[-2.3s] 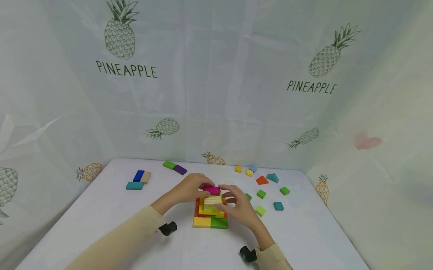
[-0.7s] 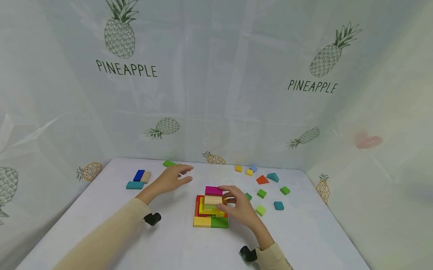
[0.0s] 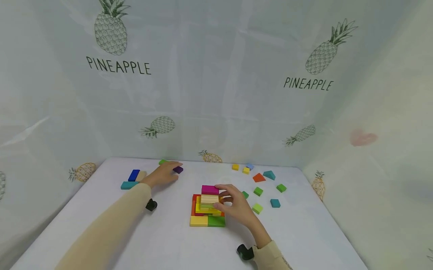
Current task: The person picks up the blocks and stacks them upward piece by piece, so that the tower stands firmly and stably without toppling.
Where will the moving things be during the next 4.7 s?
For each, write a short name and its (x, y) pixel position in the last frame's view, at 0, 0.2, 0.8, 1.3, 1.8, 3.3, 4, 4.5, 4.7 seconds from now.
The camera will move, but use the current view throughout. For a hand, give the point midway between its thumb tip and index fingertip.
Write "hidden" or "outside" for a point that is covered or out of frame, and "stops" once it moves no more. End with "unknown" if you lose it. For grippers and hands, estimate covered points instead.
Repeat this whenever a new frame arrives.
purple rectangular block: (178, 170) (179, 171) (180, 178) (192, 180) (205, 195) (210, 197) stops
left hand: (179, 172) (179, 173) (180, 179) (193, 184) (206, 199) (199, 195) (138, 184) (129, 190) (129, 192)

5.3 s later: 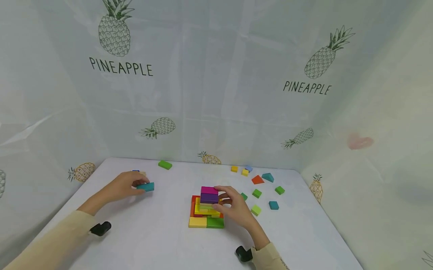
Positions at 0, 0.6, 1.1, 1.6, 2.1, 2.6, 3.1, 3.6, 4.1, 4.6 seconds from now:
teal rectangular block: (145, 187) (174, 181) (197, 184) (210, 188) stops
left hand: (144, 191) (175, 184) (200, 187) (211, 191) (209, 192) (210, 192) (210, 192) (208, 190) (165, 174) (142, 178)

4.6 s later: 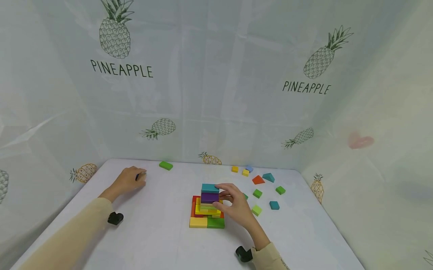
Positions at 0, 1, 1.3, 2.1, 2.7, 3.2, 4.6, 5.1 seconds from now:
plain wooden rectangular block: (142, 178) (143, 179) (144, 182) (146, 188) (180, 189) (204, 194) (210, 195) (210, 194)
left hand: (143, 179) (143, 181) (144, 184) (145, 191) (181, 192) (205, 199) (208, 193) (208, 193)

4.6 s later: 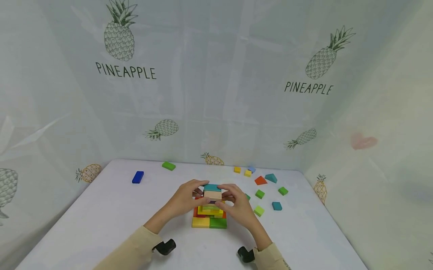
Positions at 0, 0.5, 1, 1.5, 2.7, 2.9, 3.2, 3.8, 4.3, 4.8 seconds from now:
dark green square block: (248, 197) (248, 197) (248, 197) (248, 197) (244, 197) (244, 197) (238, 188) (216, 184) (214, 185) (210, 185)
right hand: (217, 197) (217, 197) (217, 196) (218, 196) (246, 201) (246, 200) (239, 192) (217, 187) (215, 188) (211, 187)

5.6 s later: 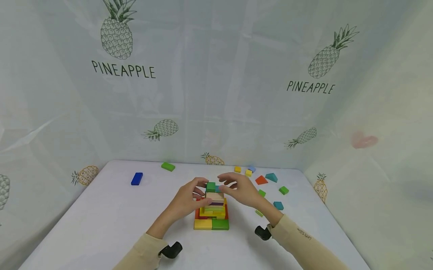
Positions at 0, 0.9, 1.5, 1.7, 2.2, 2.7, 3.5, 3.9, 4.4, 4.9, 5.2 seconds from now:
green square block: (262, 193) (260, 193) (255, 192) (245, 186) (223, 187) (219, 187) stops
right hand: (219, 185) (263, 195) (256, 194) (246, 189) (222, 190) (217, 191) (220, 188) (249, 198) (263, 215) stops

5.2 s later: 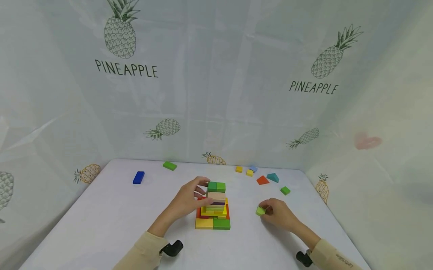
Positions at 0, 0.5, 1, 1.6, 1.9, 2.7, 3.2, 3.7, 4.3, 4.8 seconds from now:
lime green square block: (260, 211) (254, 202) (226, 192) (219, 194) (217, 194) (213, 193) stops
right hand: (263, 216) (255, 206) (227, 196) (221, 201) (219, 201) (215, 200) (216, 200) (252, 194) (281, 209) (280, 210)

